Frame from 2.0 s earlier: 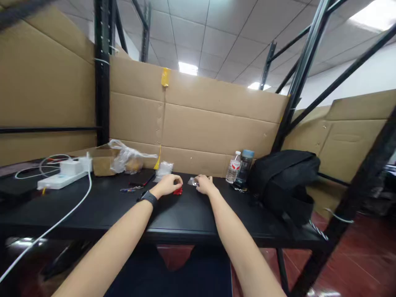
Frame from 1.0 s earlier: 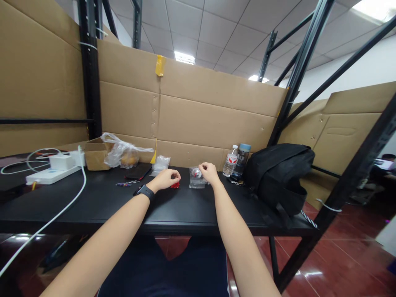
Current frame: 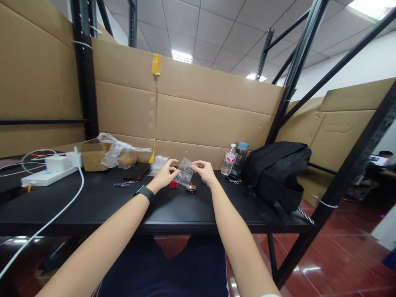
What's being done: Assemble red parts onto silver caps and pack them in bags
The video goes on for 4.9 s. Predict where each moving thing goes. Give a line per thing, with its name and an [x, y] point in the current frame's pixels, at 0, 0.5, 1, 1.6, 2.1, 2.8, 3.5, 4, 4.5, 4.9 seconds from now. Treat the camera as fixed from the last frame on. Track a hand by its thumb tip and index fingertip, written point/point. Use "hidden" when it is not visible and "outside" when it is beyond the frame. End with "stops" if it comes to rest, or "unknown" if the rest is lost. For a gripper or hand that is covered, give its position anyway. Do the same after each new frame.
small clear zip bag: [185, 172] [189, 172] [164, 162] [162, 161] hidden hidden hidden hidden hidden hidden
round silver cap: [191, 187] [191, 187] [191, 187] [190, 186] [184, 171] [191, 171] [203, 177] [204, 178] hidden hidden
round silver cap: [191, 190] [191, 190] [191, 190] [191, 190] [191, 190] [191, 190] [191, 190] [190, 189] [185, 174] [194, 171]
left hand: [180, 171]/[179, 163] [188, 185]/[188, 169] [163, 171]/[165, 171] [156, 173]/[157, 171] [181, 176]/[180, 173] [181, 176]/[181, 176] [176, 180]/[177, 180] [189, 189]/[190, 193] [183, 173]/[184, 174] [179, 175]/[181, 175]
right hand: [191, 167]/[192, 165] [197, 164]/[198, 166] [196, 165]/[193, 167] [191, 190]/[189, 180] [184, 176]/[186, 168] [190, 175]/[191, 168] [203, 179]/[205, 174] [205, 182]/[207, 178] [181, 183]/[181, 173] [190, 178]/[191, 168]

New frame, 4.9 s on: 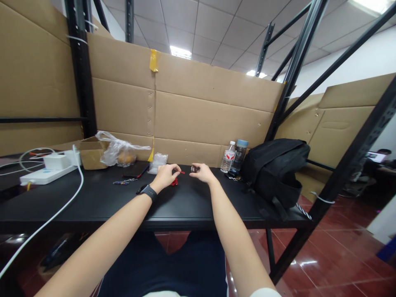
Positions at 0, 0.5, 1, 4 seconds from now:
round silver cap: [194, 169] [204, 175] [204, 173] [201, 177]
left hand: [179, 173]/[180, 173] [172, 180]/[176, 178] [179, 189]/[180, 179] [183, 186]/[186, 182]
right hand: [189, 176]/[190, 166] [202, 180]/[205, 175] [200, 180]/[201, 174] [206, 146]/[203, 146]

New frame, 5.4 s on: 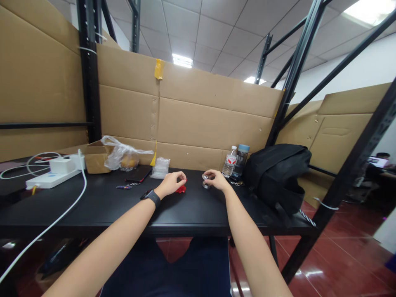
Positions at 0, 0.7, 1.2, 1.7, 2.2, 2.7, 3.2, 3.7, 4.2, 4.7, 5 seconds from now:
round silver cap: hidden hidden hidden hidden hidden hidden hidden hidden [205, 183] [201, 175] [188, 174]
round silver cap: [206, 177] [186, 174] [188, 175] [187, 175] [189, 178] [191, 179] [193, 182] stops
small red plastic part: hidden [183, 174] [186, 174] [186, 175] [188, 176] [192, 177] [196, 178] stops
left hand: [185, 182]/[185, 182] [187, 176]/[187, 177] [186, 176]/[186, 178] [186, 177]/[187, 178] [186, 177]/[187, 179] [189, 179]/[191, 175] [184, 181]/[186, 181] [182, 192]/[182, 191] [179, 189]/[180, 191] [183, 178]/[184, 177] [184, 176]/[185, 176]
right hand: [205, 182]/[204, 175] [187, 182]/[188, 172] [185, 182]/[189, 174] [186, 179]/[190, 179] [188, 178]/[190, 180] [191, 181]/[192, 182] [197, 178]/[197, 180] [203, 183]/[204, 178] [206, 187]/[205, 182] [200, 180]/[201, 174] [187, 182]/[190, 173]

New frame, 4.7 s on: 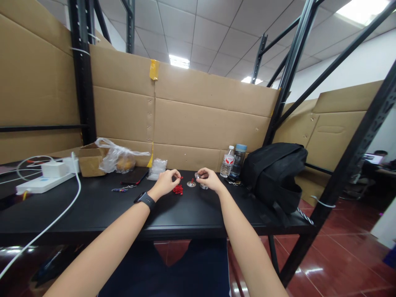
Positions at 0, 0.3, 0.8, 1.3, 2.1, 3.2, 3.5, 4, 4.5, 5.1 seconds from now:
round silver cap: [198, 176] [184, 176] [186, 176] [186, 176] [189, 183] [193, 194] [193, 194] [192, 194] [192, 194] [187, 167]
round silver cap: [191, 184] [191, 184] [191, 184] [191, 184] [191, 184] [191, 184] [191, 184] [191, 184] [186, 177] [180, 167]
small red plastic part: [181, 177] [181, 176] [184, 176] [183, 176] [186, 181] [193, 192] [193, 192] [193, 191] [193, 190] hidden
left hand: [179, 179]/[181, 179] [181, 177]/[182, 178] [183, 178]/[183, 178] [182, 178]/[183, 178] [182, 178]/[182, 180] [181, 183]/[183, 183] [181, 183]/[182, 184] [179, 183]/[185, 182] [192, 181]/[191, 182] [179, 167]/[180, 169]
right hand: [197, 181]/[198, 175] [184, 183]/[187, 174] [183, 183]/[187, 174] [183, 184]/[186, 175] [187, 181]/[188, 183] [203, 188]/[201, 182] [203, 188]/[202, 182] [195, 198]/[192, 192] [196, 193]/[193, 193] [187, 166]/[188, 167]

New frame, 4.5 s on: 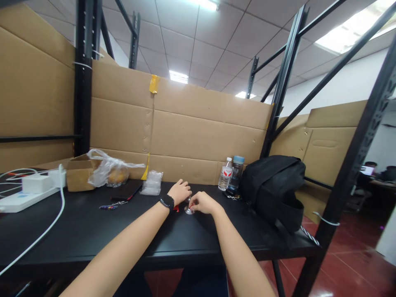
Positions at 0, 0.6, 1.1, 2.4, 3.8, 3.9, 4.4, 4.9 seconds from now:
small clear zip bag: hidden hidden hidden [161, 180] [182, 191] stops
round silver cap: [189, 210] [183, 180] [179, 189] [191, 181] [187, 192] [187, 192] [182, 193] hidden
round silver cap: [182, 191] [176, 181] [175, 189] [190, 183] [186, 194] [186, 194] [181, 194] hidden
left hand: [189, 195]/[188, 196] [175, 180]/[176, 182] [176, 187]/[176, 189] [160, 183]/[161, 183] [176, 198]/[183, 192] stops
right hand: [193, 209]/[189, 210] [184, 180]/[184, 181] [179, 187]/[180, 182] [186, 186]/[189, 177] [185, 202]/[187, 196] [184, 201]/[187, 196] [184, 198]/[184, 197] [185, 193]/[187, 189]

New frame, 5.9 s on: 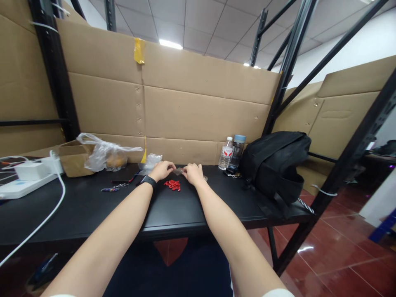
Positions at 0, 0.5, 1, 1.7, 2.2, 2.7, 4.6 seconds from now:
small clear zip bag: [178, 171] [183, 169] [186, 168] [181, 174] [178, 172] [179, 173] [166, 165]
round silver cap: hidden hidden [186, 173] [182, 175] [181, 174] [180, 173] [169, 166]
round silver cap: hidden hidden [185, 174] [180, 176] [179, 175] [179, 174] [165, 166]
left hand: [171, 170]/[175, 170] [178, 171]/[179, 168] [178, 169]/[178, 170] [174, 175]/[179, 173] [172, 176]/[174, 174] [175, 173]/[173, 176] [150, 165]/[156, 162]
right hand: [183, 173]/[184, 174] [188, 170]/[188, 171] [190, 171]/[192, 173] [189, 176]/[182, 172] [185, 173]/[181, 174] [186, 173]/[185, 171] unknown

